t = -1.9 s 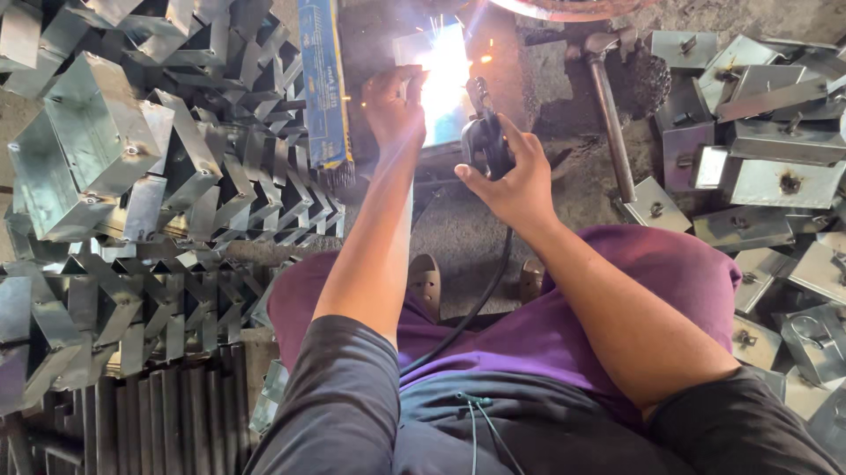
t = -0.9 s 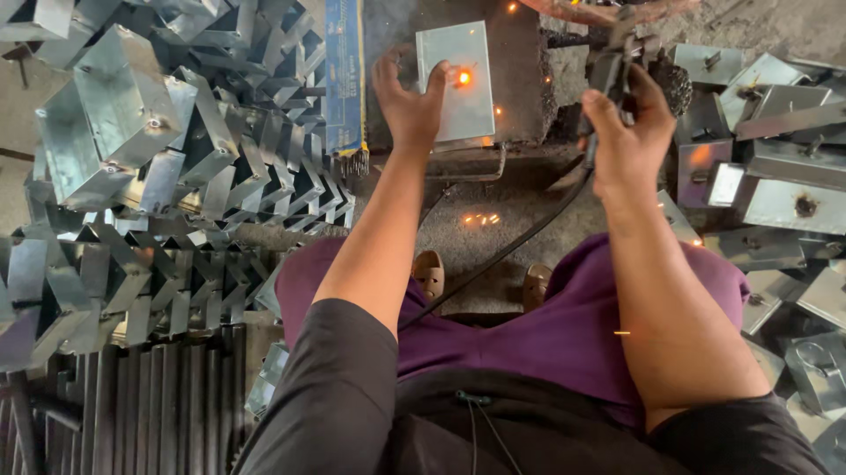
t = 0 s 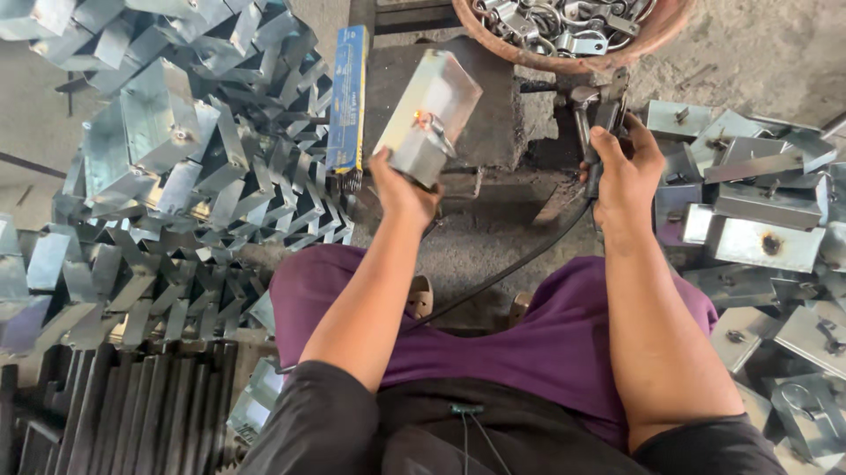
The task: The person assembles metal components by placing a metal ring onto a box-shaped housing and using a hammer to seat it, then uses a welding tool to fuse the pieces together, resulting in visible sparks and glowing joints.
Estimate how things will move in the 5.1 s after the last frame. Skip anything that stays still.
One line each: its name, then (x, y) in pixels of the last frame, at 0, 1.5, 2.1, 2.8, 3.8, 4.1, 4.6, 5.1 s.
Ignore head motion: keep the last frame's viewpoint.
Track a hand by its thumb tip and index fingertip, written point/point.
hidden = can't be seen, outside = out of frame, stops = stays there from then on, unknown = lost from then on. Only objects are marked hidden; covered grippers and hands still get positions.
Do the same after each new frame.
welding electrode holder: (604, 132) (515, 151) (512, 154) (510, 154) (508, 157) (528, 152) (495, 197) (460, 203)
galvanized metal box with ring: (428, 116) (461, 122) (462, 118) (463, 121) (466, 117) (465, 120) (453, 154) (453, 154)
left hand: (394, 146)/(404, 142) (420, 172)/(405, 93) (408, 165)/(405, 101) (407, 162)/(403, 100) (409, 161)/(405, 96) (423, 168)/(405, 94) (491, 297)/(486, 262) (496, 297)/(492, 263)
right hand: (596, 130)/(607, 113) (499, 175)/(530, 140) (493, 181)/(521, 142) (497, 179)/(513, 145) (487, 184)/(518, 140) (516, 161)/(542, 133) (506, 220)/(505, 180) (469, 230)/(463, 195)

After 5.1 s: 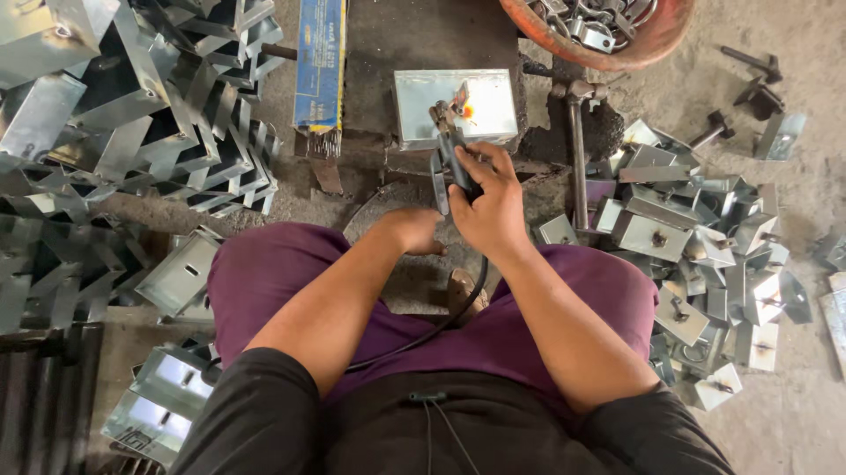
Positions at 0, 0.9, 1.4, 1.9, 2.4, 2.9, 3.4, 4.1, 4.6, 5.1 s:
welding electrode holder: (452, 158) (448, 156) (450, 155) (451, 154) (538, 145) (716, 256) (628, 299) (636, 307) (650, 313) (664, 319)
galvanized metal box with ring: (455, 106) (455, 106) (455, 106) (455, 106) (455, 106) (449, 73) (474, 52) (711, 285) stops
galvanized metal box with slot: (46, 33) (46, 33) (46, 33) (46, 33) (46, 33) (46, 33) (46, 33) (46, 33) (46, 33) outside
left hand: (442, 256)/(436, 221) (450, 254)/(447, 219) (449, 253)/(446, 217) (448, 250)/(447, 214) (443, 225)/(437, 195) (403, 122)/(396, 20) (452, 86)/(512, 27) (528, 204)/(550, 164) (191, 72)/(155, 43) outside
right hand: (455, 188)/(458, 150) (460, 181)/(462, 144) (462, 181)/(462, 143) (465, 179)/(466, 140) (541, 168)/(551, 129) (740, 249)/(709, 241) (624, 292)/(604, 300) (639, 289)/(628, 294) (614, 152)/(610, 162) (521, 135)/(520, 144)

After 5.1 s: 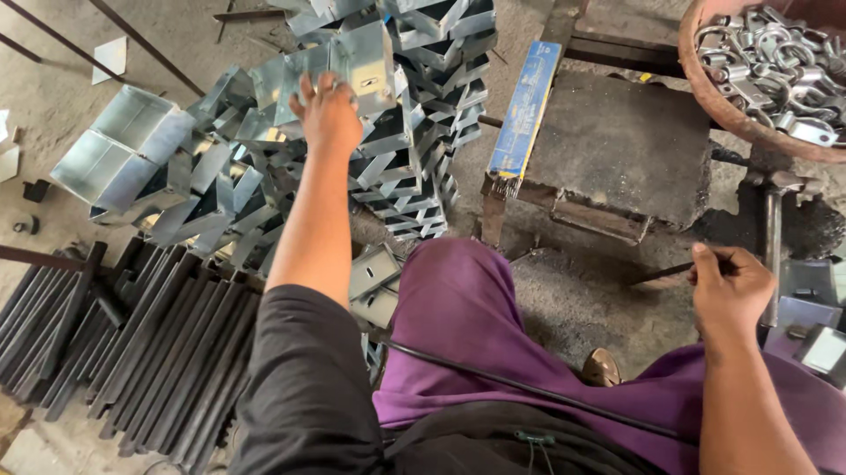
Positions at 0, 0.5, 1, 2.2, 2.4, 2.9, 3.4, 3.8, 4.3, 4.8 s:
galvanized metal box with slot: (360, 69) (579, 170) (595, 207) (622, 206) (626, 218) (625, 231) (594, 229) (594, 229) (587, 228) (586, 226)
metal ring with tab: hidden hidden hidden hidden hidden (759, 74) (694, 161) (617, 219) (594, 200) (594, 195)
steel hammer: (773, 237) (773, 237) (773, 237) (773, 237) (773, 237) (773, 237) (773, 237) (773, 237) (741, 239) outside
left hand: (356, 105)/(356, 91) (532, 136)/(537, 140) (530, 177)/(544, 176) (596, 258)/(609, 247) (677, 211)/(679, 193) (719, 101)/(734, 67) (696, 158)/(691, 152) (628, 196)/(623, 199) (609, 179)/(600, 174) (606, 175)/(601, 171)
right hand: (699, 248)/(697, 258) (688, 261)/(688, 266) (687, 258)/(691, 266) (627, 257)/(651, 239) (629, 261)/(651, 240) (641, 257)/(654, 241) (695, 259)/(744, 244) (641, 267)/(659, 253) (721, 286)/(749, 268) outside

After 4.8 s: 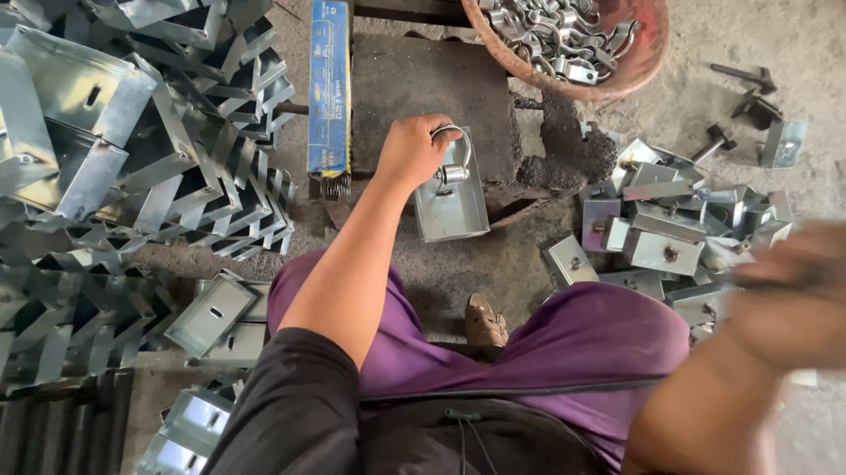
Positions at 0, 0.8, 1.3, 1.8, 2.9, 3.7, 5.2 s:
welding electrode holder: (694, 379) (694, 379) (694, 379) (694, 379) (746, 320) (523, 181) (502, 186)
galvanized metal box with slot: (449, 187) (467, 176) (465, 135) (446, 136) (439, 134) (445, 132) (443, 124)
metal ring with tab: (451, 156) (455, 160) (467, 140) (450, 122) (443, 120) (449, 120) (451, 112)
steel hammer: (793, 277) (638, 183) (565, 188) (599, 184) (613, 226) stops
left hand: (458, 133)/(452, 128) (447, 141)/(446, 118) (445, 141)/(441, 148) (458, 176)/(454, 156) (440, 118)/(433, 98) (440, 115)/(442, 106) (446, 108)/(444, 99)
right hand: (679, 226)/(678, 222) (602, 248)/(603, 236) (572, 236)/(583, 215) (581, 222)/(605, 206) (726, 324)/(747, 305) (504, 208)/(526, 180) (475, 212)/(512, 179)

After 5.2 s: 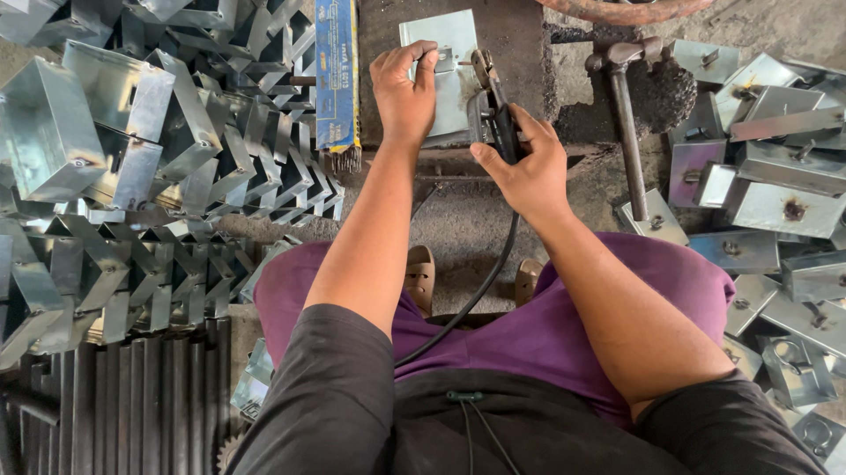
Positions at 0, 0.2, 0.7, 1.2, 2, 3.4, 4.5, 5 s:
welding electrode holder: (494, 116) (496, 116) (493, 117) (491, 118) (488, 121) (490, 118) (548, 114) (571, 124)
galvanized metal box with slot: (442, 74) (442, 74) (439, 75) (441, 75) (441, 76) (441, 77) (439, 95) (437, 98)
metal ring with tab: (443, 59) (444, 59) (443, 62) (442, 61) (441, 64) (445, 74) (438, 80) (435, 83)
left hand: (437, 56)/(433, 48) (436, 56)/(433, 48) (435, 57)/(432, 50) (436, 57)/(433, 50) (433, 61)/(433, 50) (437, 60)/(433, 52) (404, 86)/(398, 74) (486, 150)/(410, 121)
right hand: (473, 149)/(510, 108) (473, 150)/(511, 108) (470, 152)/(508, 110) (470, 154)/(507, 112) (468, 155)/(502, 115) (467, 152)/(498, 112) (583, 100)/(541, 114) (598, 106)/(567, 120)

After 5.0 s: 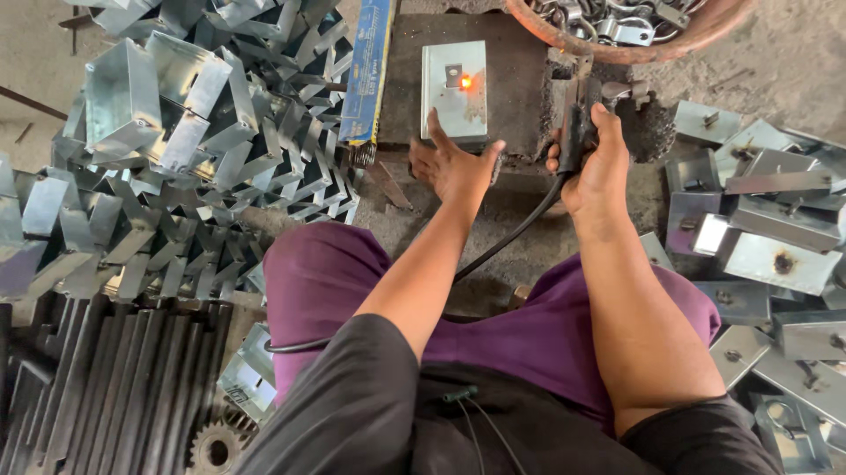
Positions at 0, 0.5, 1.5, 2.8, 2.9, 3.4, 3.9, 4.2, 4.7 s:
welding electrode holder: (576, 119) (677, 123) (528, 127) (504, 134) (505, 134) (505, 133) (507, 134) (525, 132) (557, 129)
galvanized metal box with slot: (455, 91) (443, 90) (472, 102) (479, 91) (477, 92) (482, 90) (484, 88) (471, 88) (447, 88)
metal ring with tab: (455, 77) (438, 117) (475, 101) hidden hidden hidden hidden hidden (451, 84)
left hand: (496, 145)/(427, 110) (397, 142)/(461, 137) (418, 150)/(409, 71) (417, 138)/(409, 67) (418, 139)/(410, 65) (420, 139)/(414, 64) (423, 139)/(415, 60) (421, 139)/(414, 60) (341, 126)/(330, 132)
right hand: (604, 106)/(575, 118) (708, 113)/(678, 117) (511, 156)/(540, 131) (487, 164)/(520, 133) (484, 162)/(519, 128) (486, 163)/(521, 128) (486, 162)/(522, 127) (505, 146)/(534, 116) (540, 181)/(548, 116)

